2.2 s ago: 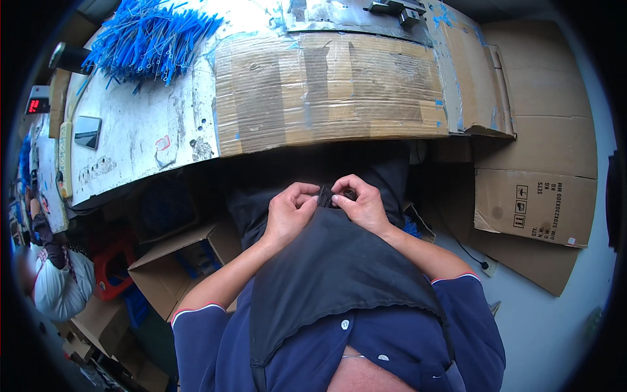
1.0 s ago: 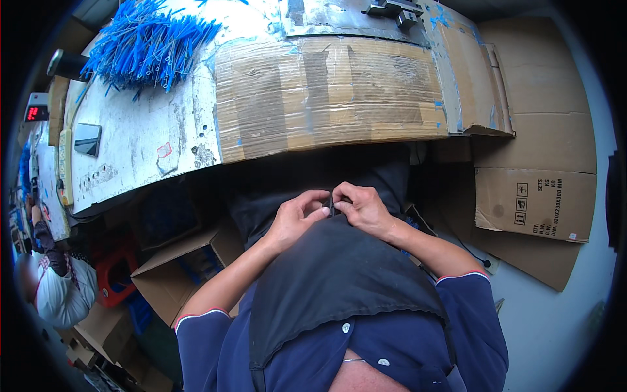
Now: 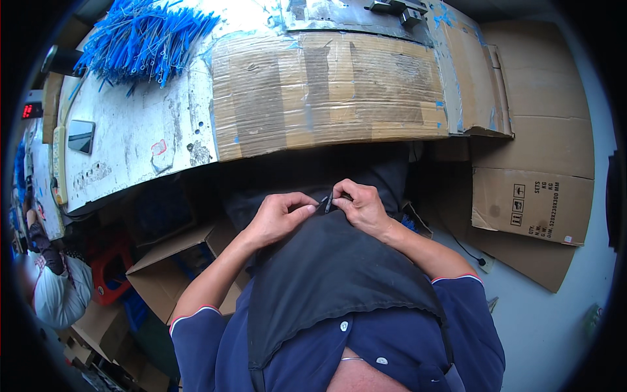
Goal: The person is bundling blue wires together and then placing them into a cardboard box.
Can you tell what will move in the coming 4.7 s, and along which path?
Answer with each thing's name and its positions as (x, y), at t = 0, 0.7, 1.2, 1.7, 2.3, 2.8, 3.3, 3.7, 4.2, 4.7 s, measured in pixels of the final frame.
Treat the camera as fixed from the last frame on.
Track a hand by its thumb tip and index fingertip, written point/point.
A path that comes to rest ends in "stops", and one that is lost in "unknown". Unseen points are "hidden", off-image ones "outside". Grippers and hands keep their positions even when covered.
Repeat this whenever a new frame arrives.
left hand: (309, 208)/(312, 204) (312, 212)/(315, 203) (326, 202)/(332, 195) (308, 206)/(312, 197) (319, 211)/(316, 187) (315, 209)/(311, 191) (309, 198)/(309, 196) (306, 196)/(303, 202) (310, 199)/(308, 203) (319, 207)/(314, 198)
right hand: (336, 201)/(338, 195) (330, 205)/(332, 198) (333, 207)/(334, 199) (335, 203)/(338, 195) (331, 198)/(328, 184) (323, 204)/(323, 192) (320, 209)/(320, 200) (324, 198)/(326, 194) (325, 203)/(326, 201) (329, 203)/(332, 198)

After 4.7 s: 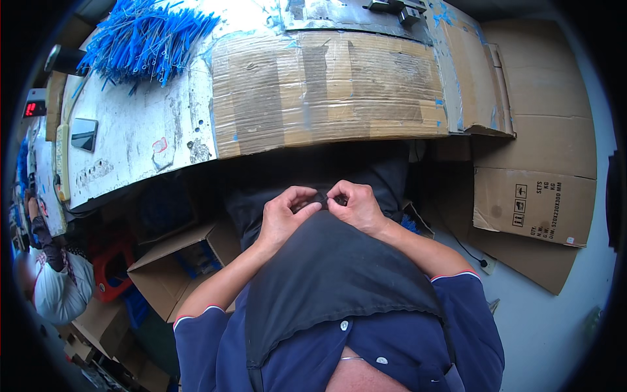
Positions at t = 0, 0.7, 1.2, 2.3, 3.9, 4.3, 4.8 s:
left hand: (317, 205)/(314, 196) (326, 207)/(319, 192) (323, 209)/(316, 192) (310, 206)/(309, 202) (310, 206)/(311, 190) (307, 216)/(302, 214) (298, 198)/(295, 195)
right hand: (328, 202)/(331, 196) (337, 197)/(339, 193) (333, 201)/(331, 196) (329, 194)/(329, 191) (335, 191)/(336, 193) (330, 194)/(332, 201) (318, 198)/(319, 183)

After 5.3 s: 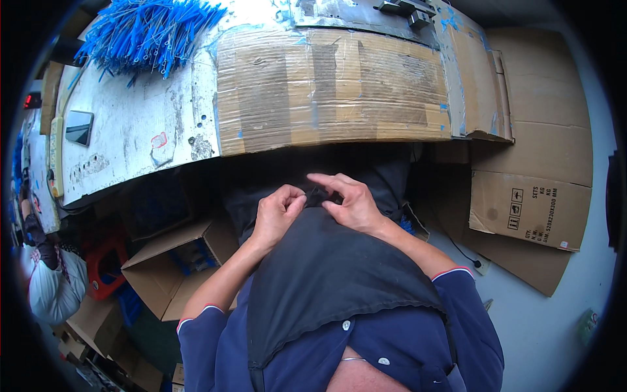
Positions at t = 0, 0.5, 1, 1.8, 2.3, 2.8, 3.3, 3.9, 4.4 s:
left hand: (302, 198)/(301, 197) (306, 200)/(304, 198) (307, 199)/(303, 198) (312, 202)/(310, 204) (311, 203)/(308, 203) (317, 201)/(314, 199) (315, 199)/(316, 192) stops
right hand: (325, 203)/(315, 178) (323, 200)/(314, 180) (326, 198)/(318, 184) (322, 210)/(317, 195) (326, 203)/(320, 187) stops

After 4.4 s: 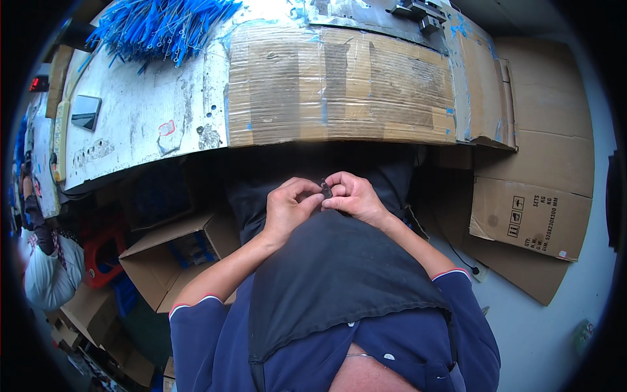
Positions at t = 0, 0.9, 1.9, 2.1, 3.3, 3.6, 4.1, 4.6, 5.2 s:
black plastic buckle: (326, 190) (324, 187) (323, 189) (321, 189) (326, 184) (329, 175) (323, 181) (326, 182) (318, 187)
left hand: (318, 196)/(318, 189) (319, 187)/(320, 189) (321, 192)/(325, 181) (322, 195)/(326, 186) (323, 185)/(319, 191) (328, 179)/(323, 188) (321, 190)/(322, 195) (323, 181)/(320, 192) (314, 183)/(322, 180)
right hand: (324, 202)/(325, 187) (326, 200)/(320, 189) (323, 205)/(319, 197) (322, 204)/(320, 197) (321, 203)/(313, 191) (323, 200)/(315, 192) (325, 196)/(314, 193) (319, 208)/(310, 193) (321, 196)/(310, 199)

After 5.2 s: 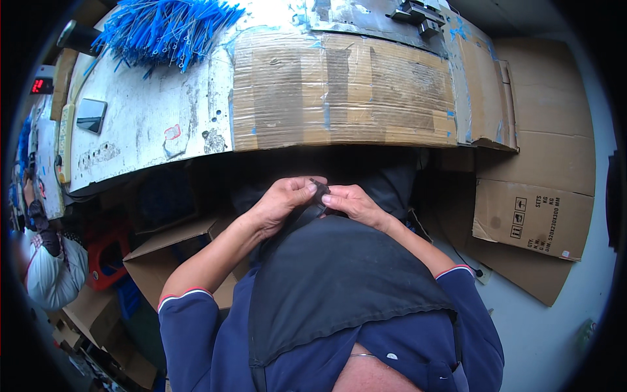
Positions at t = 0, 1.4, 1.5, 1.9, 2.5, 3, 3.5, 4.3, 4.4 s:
black plastic buckle: (321, 190) (323, 183) (322, 181) (319, 175) (323, 177) (316, 187) (323, 183) (320, 176) (322, 177)
left hand: (317, 186)/(325, 183) (317, 185)/(317, 192) (315, 183)/(315, 192) (316, 179)/(315, 189) (318, 176)/(322, 187) (310, 198)/(315, 196) (314, 191)/(316, 195) (312, 178)/(318, 189) (312, 179)/(317, 189)
right hand: (324, 199)/(314, 202) (317, 208)/(310, 203) (314, 211)/(309, 208) (313, 205)/(308, 207) (321, 190)/(313, 203) (320, 194)/(313, 200) (313, 211)/(310, 207) (320, 190)/(315, 204) (318, 193)/(315, 206)

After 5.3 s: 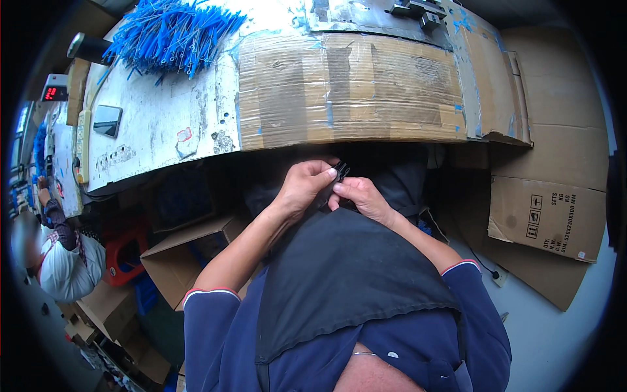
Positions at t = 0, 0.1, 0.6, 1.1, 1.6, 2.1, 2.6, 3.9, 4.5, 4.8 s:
black plastic buckle: (340, 171) (342, 173) (340, 176) (335, 169) (338, 173) (345, 171) (346, 176) (323, 173) (331, 179) (322, 174)
left hand: (335, 170)/(336, 178) (336, 174)/(338, 180) (327, 188)/(326, 186) (326, 175)/(326, 179) (332, 177)/(334, 180) (337, 177)/(338, 182) (336, 179)/(337, 186) (315, 172)/(319, 169) (322, 174)/(331, 174) (311, 169)/(321, 168)
right hand: (335, 187)/(334, 199) (335, 188)/(333, 197) (335, 188)/(334, 195) (328, 197)/(321, 200) (335, 183)/(331, 191) (332, 198)/(334, 203) (328, 202)/(328, 205) (321, 207)/(312, 202) (333, 189)/(327, 190) (321, 204)/(313, 203)

